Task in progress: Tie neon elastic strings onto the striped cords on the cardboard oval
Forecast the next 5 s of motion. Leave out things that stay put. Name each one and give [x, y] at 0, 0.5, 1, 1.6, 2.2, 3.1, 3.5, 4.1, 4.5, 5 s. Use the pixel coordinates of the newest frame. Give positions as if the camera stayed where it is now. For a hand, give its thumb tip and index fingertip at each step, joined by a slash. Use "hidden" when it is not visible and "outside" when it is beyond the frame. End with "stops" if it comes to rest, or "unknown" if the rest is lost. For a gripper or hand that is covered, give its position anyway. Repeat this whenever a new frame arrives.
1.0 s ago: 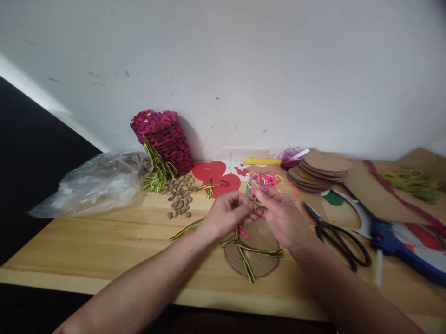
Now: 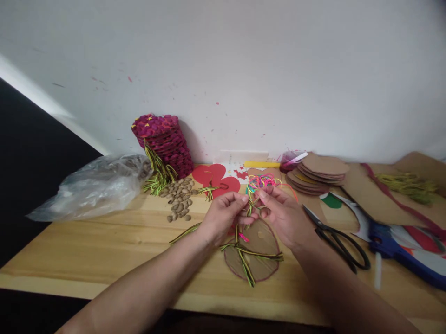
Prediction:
yellow-and-black striped cord bundle: [250, 204] [247, 202] [255, 204] [259, 205] [256, 210] [255, 213] [256, 215] [256, 213] [258, 211] [256, 207]
left hand: [251, 197]/[247, 203] [240, 196]/[242, 199] [251, 205]/[253, 210] [258, 207]/[262, 221] [252, 201]/[256, 225] [258, 215]/[258, 219] [259, 215]/[261, 223] [264, 224]/[261, 229] [256, 229]/[248, 238] [246, 219]/[241, 230]
right hand: [258, 192]/[260, 196] [259, 192]/[259, 197] [267, 186]/[268, 191] [280, 178]/[280, 186] [277, 180]/[279, 185] [267, 184]/[270, 191] stops

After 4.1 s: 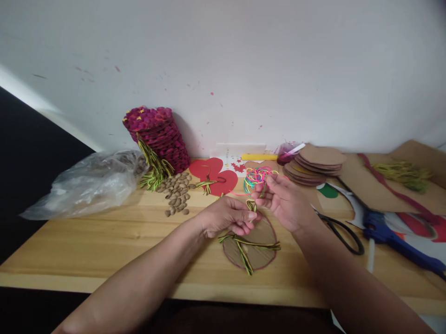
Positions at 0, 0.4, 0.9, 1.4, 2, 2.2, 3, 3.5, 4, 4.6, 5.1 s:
yellow-and-black striped cord bundle: [253, 204] [256, 202] [253, 199] [248, 199] [247, 192] [242, 194] [238, 202] [233, 210] [242, 199] [243, 197] [252, 196]
neon pink elastic string: [240, 196] hidden hidden hidden hidden [226, 221] [226, 220] [224, 221] hidden hidden hidden
left hand: [261, 215]/[258, 220] [254, 220]/[245, 229] [244, 211]/[239, 222] [236, 197]/[243, 188] [249, 199]/[252, 199] [243, 187]/[240, 189] [234, 180]/[233, 181] [242, 187]/[237, 190] [256, 198]/[250, 205] [253, 196]/[249, 201] [260, 202]/[253, 204]
right hand: [264, 176]/[266, 181] [265, 178]/[267, 183] [264, 179]/[266, 183] [264, 179]/[265, 182] [256, 186]/[256, 189] [253, 187]/[248, 184] [239, 198]/[234, 206] [239, 207]/[239, 216] [243, 195]/[240, 190] [243, 194]/[237, 194] [255, 181]/[249, 188]

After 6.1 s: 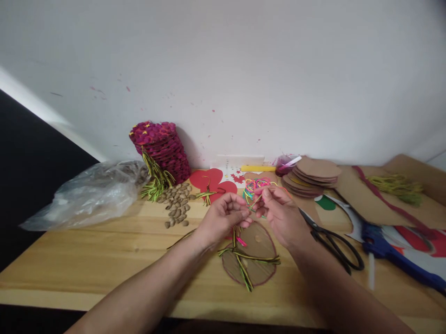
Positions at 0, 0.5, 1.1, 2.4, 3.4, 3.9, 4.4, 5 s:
left hand: [254, 212]/[244, 205] [254, 212]/[246, 206] [253, 210]/[249, 214] [250, 214]/[251, 218] [251, 207]/[246, 211] stops
right hand: [263, 190]/[256, 194] [263, 191]/[257, 194] [270, 186]/[267, 187] [244, 207]/[242, 209] [259, 192]/[255, 193] [262, 191]/[260, 187] [272, 183]/[265, 186] [247, 201]/[240, 201]

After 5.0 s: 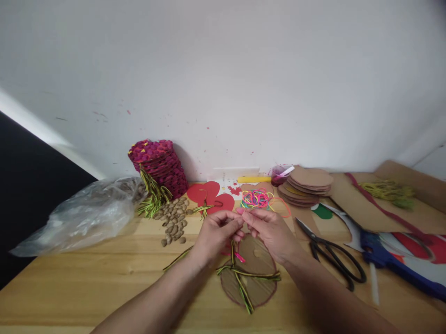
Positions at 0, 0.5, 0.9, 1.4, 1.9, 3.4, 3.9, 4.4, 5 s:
left hand: [246, 218]/[244, 221] [247, 221]/[246, 223] [248, 222]/[246, 224] [247, 222]/[245, 226] [248, 222]/[245, 225] [248, 221]/[246, 227] [244, 214]/[245, 221] [238, 209]/[242, 224] [240, 212]/[244, 221]
right hand: [243, 214]/[237, 214] [248, 209]/[245, 214] [250, 207]/[246, 213] [252, 205]/[247, 209] [254, 205]/[247, 206] [255, 207]/[251, 208] stops

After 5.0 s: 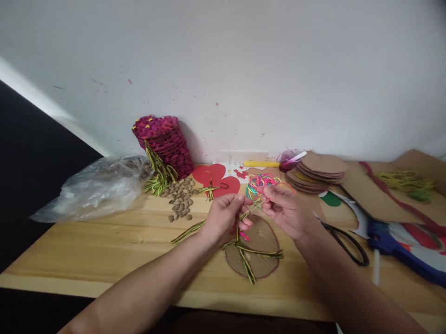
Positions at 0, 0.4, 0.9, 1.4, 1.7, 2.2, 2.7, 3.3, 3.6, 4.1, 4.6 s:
yellow-and-black striped cord bundle: [249, 210] [248, 209] [251, 210] [257, 212] [236, 222] [238, 222] [240, 222] [243, 220] [239, 215] [246, 213] [243, 220]
left hand: [248, 193]/[251, 203] [247, 192]/[249, 205] [256, 201]/[253, 210] [263, 213]/[258, 215] [250, 195]/[246, 200] [249, 197]/[246, 202] [249, 198]/[243, 200] [250, 198]/[245, 201] [248, 194]/[243, 197] [253, 200]/[250, 204] [247, 194]/[244, 199]
right hand: [264, 189]/[263, 190] [263, 189]/[262, 190] [264, 190]/[263, 192] [262, 190]/[261, 193] [246, 200]/[243, 193] [240, 208]/[239, 209] [237, 213]/[240, 218] [261, 186]/[256, 188] [248, 196]/[244, 204] [251, 195]/[251, 202] [253, 194]/[254, 196]

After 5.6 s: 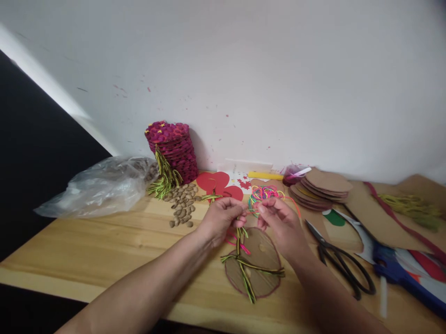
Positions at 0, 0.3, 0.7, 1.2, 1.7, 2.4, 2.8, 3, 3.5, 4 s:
neon pink elastic string: [231, 241] [231, 241] [231, 239] [231, 241] [231, 242] [234, 242] [254, 213] [252, 214] [252, 213] [252, 218]
left hand: [252, 206]/[245, 210] [250, 206]/[243, 208] [251, 205]/[246, 207] [255, 216]/[248, 215] [248, 212]/[248, 216] [249, 216]/[257, 206] [247, 214]/[249, 217] [247, 214]/[248, 218] [256, 217]/[248, 222] [256, 220]/[252, 217]
right hand: [259, 206]/[260, 208] [277, 194]/[276, 193] [253, 206]/[249, 213] [251, 216]/[248, 216] [252, 209]/[255, 211] [253, 212]/[255, 219] [251, 216]/[249, 217] [251, 216]/[251, 219] [256, 217]/[251, 216] [256, 215]/[258, 220]

